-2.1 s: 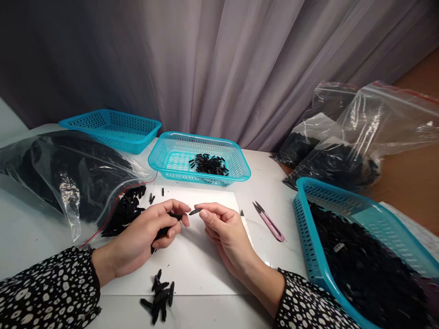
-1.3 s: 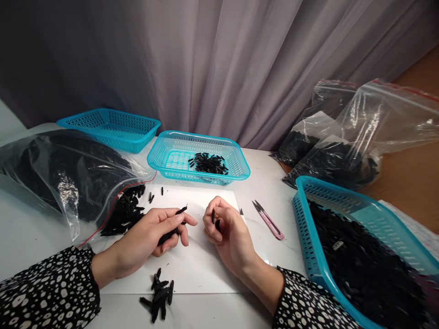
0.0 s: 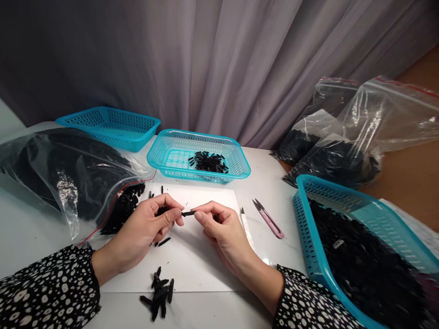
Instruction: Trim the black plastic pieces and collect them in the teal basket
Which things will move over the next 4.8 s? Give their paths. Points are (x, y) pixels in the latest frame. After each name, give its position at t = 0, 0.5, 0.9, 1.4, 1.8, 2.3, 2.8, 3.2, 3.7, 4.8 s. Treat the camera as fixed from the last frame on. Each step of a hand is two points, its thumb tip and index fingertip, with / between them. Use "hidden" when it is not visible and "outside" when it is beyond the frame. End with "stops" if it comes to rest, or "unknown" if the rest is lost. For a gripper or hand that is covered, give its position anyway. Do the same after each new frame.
black plastic piece: (188, 213) (211, 217) hidden hidden hidden hidden hidden hidden hidden hidden
black plastic piece: hidden (187, 214) (188, 217) (189, 213) (188, 215) (189, 215) (205, 217) hidden hidden hidden
black plastic piece: hidden hidden hidden hidden hidden (183, 206) (185, 209) (189, 217) stops
left hand: (187, 207)/(178, 215) (189, 210)/(178, 216) (191, 216)/(180, 221) (181, 207)/(181, 202) (185, 205)/(181, 204) (187, 206)/(187, 202) (185, 208)/(182, 208) (189, 214)/(180, 214) (190, 216)/(182, 216) (185, 205)/(181, 210)
right hand: (194, 211)/(193, 216) (208, 202)/(205, 214) (192, 212)/(189, 221) (194, 212)/(192, 219) (192, 214)/(190, 220) (193, 214)/(190, 211) (204, 207)/(204, 214) (192, 210)/(197, 221) (193, 212)/(196, 222) (194, 212)/(192, 213)

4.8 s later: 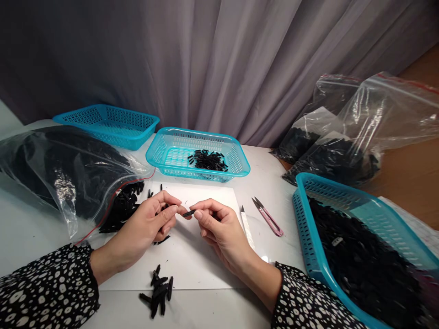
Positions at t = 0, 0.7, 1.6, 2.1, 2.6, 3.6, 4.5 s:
handful of black plastic pieces: (163, 209) (160, 211) (157, 209) (160, 215) (164, 212) (158, 212) (161, 221)
handful of black plastic pieces: hidden hidden (209, 227) (212, 223) (214, 218) (217, 218) (216, 221)
black plastic piece: (189, 213) (189, 211) (178, 233) (163, 263) stops
black plastic piece: hidden (180, 204) (179, 204) (185, 212) (187, 212) (189, 211) (188, 218)
left hand: (184, 203)/(180, 208) (185, 207)/(189, 198) (182, 203)/(178, 204) (183, 207)/(186, 200) (179, 210)/(186, 202) (184, 204)/(179, 213) (188, 219)/(184, 227)
right hand: (193, 210)/(190, 211) (194, 209)/(192, 210) (181, 230)/(178, 234) (193, 208)/(195, 221) (190, 211)/(188, 216) (192, 210)/(189, 212) (191, 216)/(187, 219)

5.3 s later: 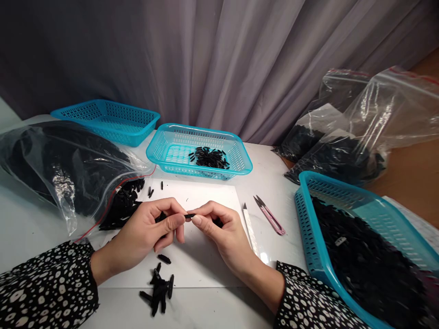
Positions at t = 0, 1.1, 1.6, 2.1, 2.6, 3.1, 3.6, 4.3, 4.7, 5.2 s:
handful of black plastic pieces: (161, 218) (152, 199) (153, 200) (153, 200) (157, 203) hidden hidden hidden hidden hidden
small pile of black plastic pieces: (159, 291) (159, 291) (159, 291) (159, 291) (159, 291) (157, 323) (160, 317) stops
black plastic piece: (189, 216) (162, 233) (159, 240) hidden hidden hidden hidden hidden hidden hidden
black plastic piece: hidden hidden hidden (172, 229) (175, 227) (175, 227) (185, 213) (187, 215) (193, 209) (194, 209)
black plastic piece: hidden hidden hidden hidden (178, 240) (178, 240) hidden hidden hidden (185, 210)
left hand: (186, 215)/(181, 230) (168, 193)/(175, 187) (172, 192)/(176, 190) (175, 192)/(174, 195) (176, 198)/(178, 203) (177, 206)/(182, 214) (184, 211)/(182, 219) (181, 214)/(187, 230) (178, 220)/(177, 221) (176, 210)/(175, 217)
right hand: (191, 216)/(188, 221) (173, 240)/(163, 230) (175, 239)/(168, 243) (183, 230)/(176, 228) (175, 261)/(155, 259) (176, 298)/(152, 300) (190, 215)/(186, 215) (192, 218)/(184, 212) (198, 209)/(192, 211) (199, 208)/(193, 212)

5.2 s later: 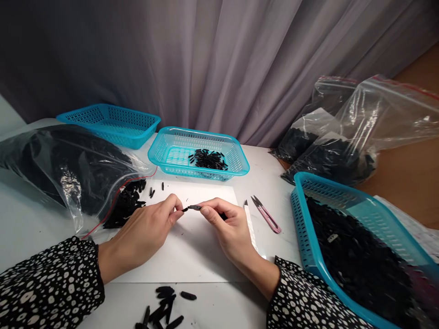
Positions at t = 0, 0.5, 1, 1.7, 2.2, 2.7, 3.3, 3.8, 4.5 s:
handful of black plastic pieces: (223, 216) (223, 217) (222, 218) (222, 219) (221, 219) (213, 217) (214, 221) (215, 224) hidden
black plastic piece: hidden hidden hidden hidden hidden hidden hidden (177, 206) (188, 210)
left hand: (177, 209)/(176, 216) (178, 198)/(171, 216) (182, 198)/(171, 217) (178, 201)/(169, 217) (185, 205)/(172, 224) (188, 211)/(174, 227) (186, 204)/(187, 201) (184, 206)/(181, 210) (179, 202)/(184, 201)
right hand: (199, 206)/(194, 210) (198, 207)/(192, 211) (198, 208)/(189, 209) (198, 211)/(189, 207) (214, 197)/(218, 214) (191, 212)/(194, 221) (193, 210)/(192, 210) (204, 199)/(205, 216) (194, 206)/(190, 208)

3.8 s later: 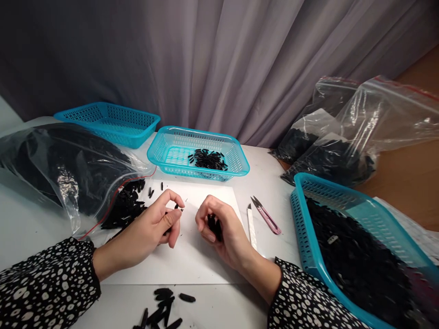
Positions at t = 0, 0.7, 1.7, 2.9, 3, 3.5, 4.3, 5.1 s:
handful of black plastic pieces: (168, 230) (163, 224) (162, 212) (169, 211) (170, 209) (173, 220) hidden (166, 208)
black plastic piece: (176, 207) (188, 211) (190, 210) hidden hidden hidden hidden hidden
black plastic piece: hidden (176, 202) (184, 204) (189, 211) (189, 211) hidden hidden hidden
black plastic piece: hidden hidden hidden hidden hidden (182, 219) (188, 211) (191, 208)
left hand: (184, 207)/(181, 211) (179, 203)/(184, 201) (184, 204)/(176, 215) (180, 217)/(180, 214) (184, 211)/(184, 208) (189, 219)/(189, 204) (180, 196)/(177, 209) (182, 203)/(184, 197)
right hand: (204, 200)/(205, 217) (193, 207)/(189, 209) (195, 209)/(190, 206) (194, 208)/(190, 207) (194, 208)/(190, 207) (187, 211)/(187, 219) (194, 208)/(189, 208) (197, 205)/(194, 205)

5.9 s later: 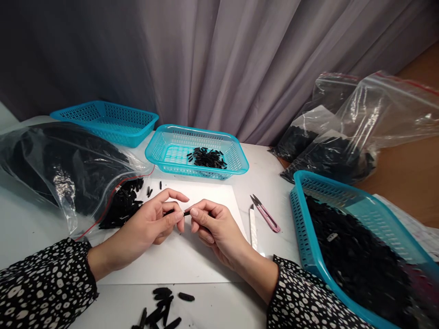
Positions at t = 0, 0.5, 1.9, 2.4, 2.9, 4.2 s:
handful of black plastic pieces: (168, 213) hidden (163, 229) hidden hidden hidden
handful of black plastic pieces: hidden hidden (214, 215) (197, 270) (209, 226) (217, 217)
black plastic piece: (187, 213) (190, 209) (187, 209) (166, 292) (171, 283) (171, 283)
black plastic piece: hidden hidden hidden (170, 202) (182, 213) (186, 209)
left hand: (187, 208)/(189, 202) (185, 204)/(187, 197) (189, 207)/(180, 218) (178, 199)/(183, 191) (183, 207)/(189, 199) (185, 197)/(182, 209)
right hand: (189, 207)/(190, 214) (193, 205)/(189, 206) (190, 209)/(192, 210) (167, 299)/(160, 309) (182, 220)/(177, 217) (191, 211)/(185, 208)

